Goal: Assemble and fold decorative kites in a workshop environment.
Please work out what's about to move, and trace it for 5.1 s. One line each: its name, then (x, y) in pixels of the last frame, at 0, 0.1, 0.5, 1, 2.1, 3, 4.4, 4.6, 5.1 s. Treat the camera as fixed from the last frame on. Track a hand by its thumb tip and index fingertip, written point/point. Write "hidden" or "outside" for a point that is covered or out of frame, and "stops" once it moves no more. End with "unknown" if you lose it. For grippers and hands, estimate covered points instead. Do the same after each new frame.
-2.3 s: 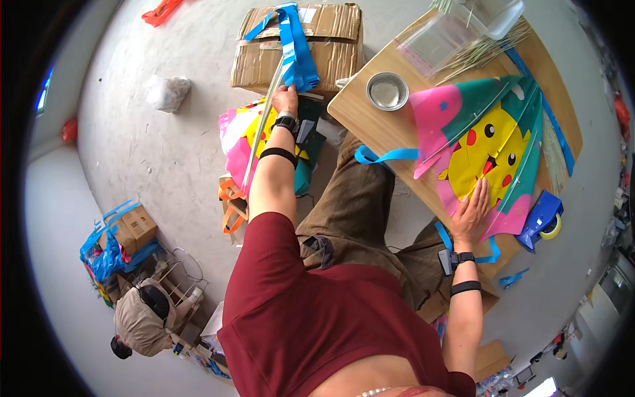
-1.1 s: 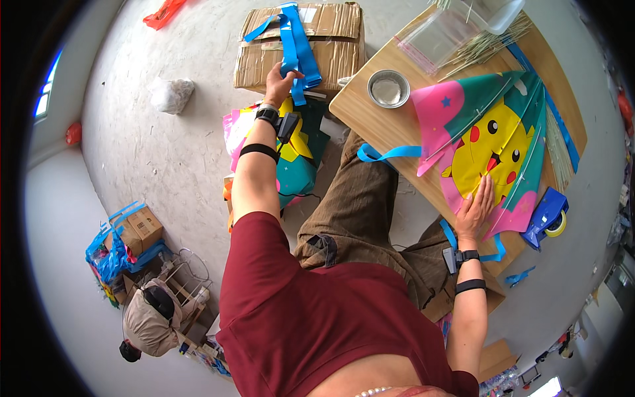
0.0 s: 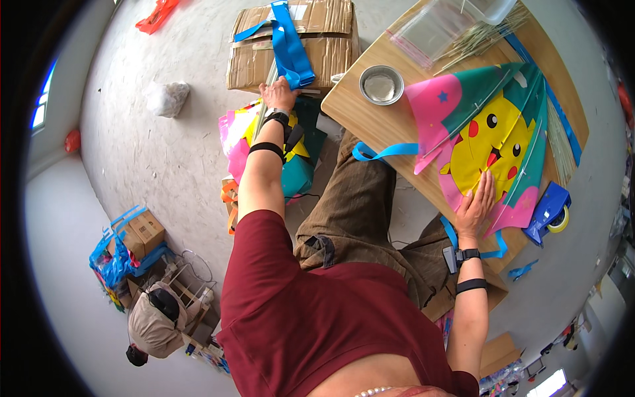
bunch of blue ribbon strips: (286, 58) (286, 57) (285, 57) (285, 56) (236, 167) (457, 286) (442, 281) (451, 283) (452, 275)
left hand: (298, 92)/(285, 88) (296, 90)/(284, 86) (285, 89)/(282, 85) (282, 90)/(280, 84) (220, 154)/(229, 147) (429, 267)/(422, 258) (429, 283)/(449, 272) (411, 281)/(424, 274) (364, 254)/(361, 245)

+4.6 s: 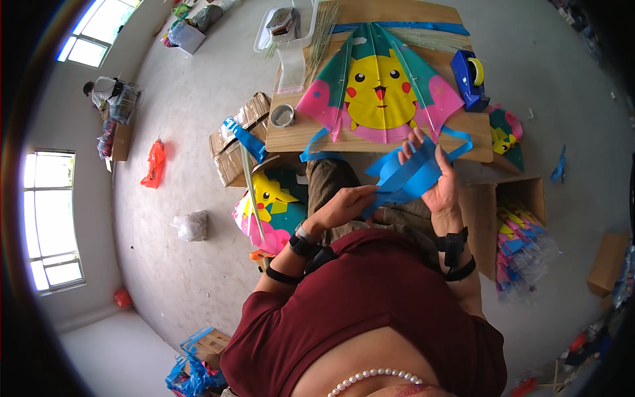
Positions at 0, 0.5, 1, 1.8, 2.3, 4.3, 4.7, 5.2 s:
bunch of blue ribbon strips: (407, 177) (410, 175) (416, 162) (385, 169) (386, 176) (393, 159) stops
left hand: (373, 199)/(385, 191) (339, 215)/(337, 212) (292, 232)/(288, 211) (374, 157)/(394, 161) (376, 168)/(399, 182) (389, 149)/(390, 151) (389, 155)/(388, 158) (389, 155)/(388, 159)
right hand: (443, 144)/(415, 130) (478, 127)/(465, 109) (458, 123)/(449, 103) (379, 190)/(369, 195) (379, 193)/(368, 188) (406, 155)/(411, 148) (400, 133)/(405, 129) (396, 132)/(402, 129)

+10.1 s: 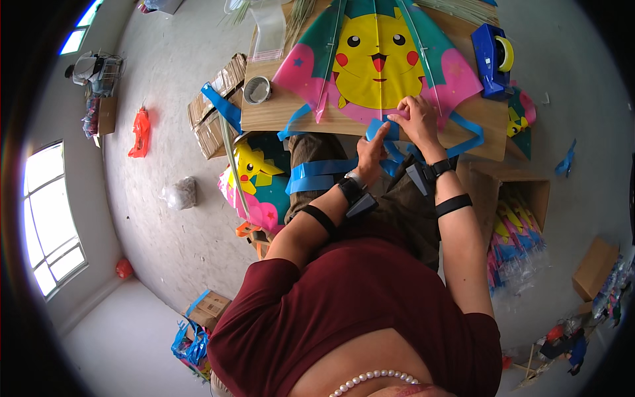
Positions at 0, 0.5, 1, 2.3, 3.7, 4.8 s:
right hand: (390, 117)/(402, 109) (390, 115)/(402, 109) (403, 101)/(403, 106) (392, 117)/(402, 109) (508, 82)/(509, 84) (509, 97)/(510, 98)

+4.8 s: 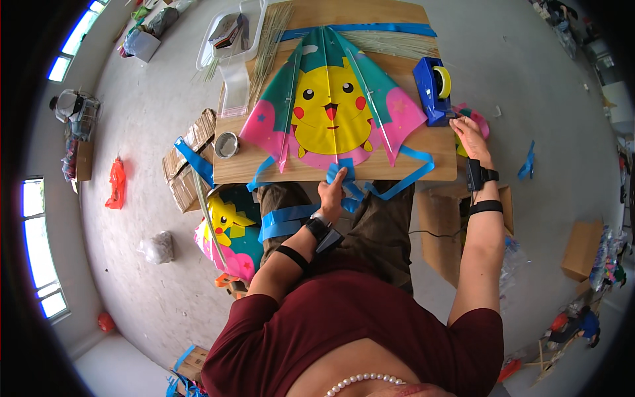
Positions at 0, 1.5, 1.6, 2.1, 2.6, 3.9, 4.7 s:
right hand: (455, 120)/(456, 121) (450, 131)/(447, 132) (452, 128)/(444, 129) (361, 158)/(359, 156) (354, 160)/(351, 156) stops

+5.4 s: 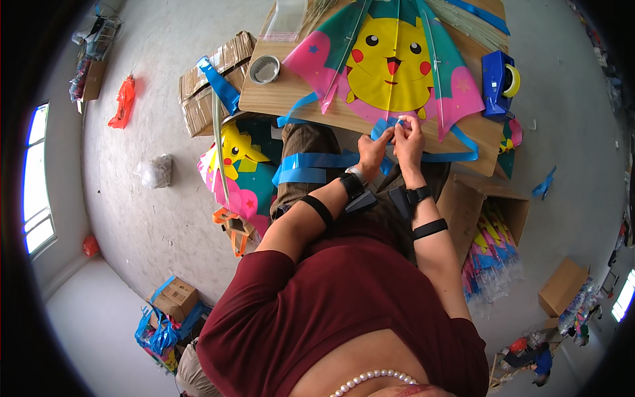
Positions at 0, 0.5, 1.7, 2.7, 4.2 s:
bunch of blue ribbon strips: (384, 131) (385, 130) (383, 133) (374, 144) (381, 131)
left hand: (391, 128)/(386, 142) (390, 129)/(384, 143) (390, 129)/(382, 144) (380, 135)/(372, 144) (368, 133)/(369, 138)
right hand: (396, 124)/(398, 120) (397, 124)/(403, 113) (396, 130)/(396, 111) (412, 125)/(417, 116) (400, 127)/(400, 118)

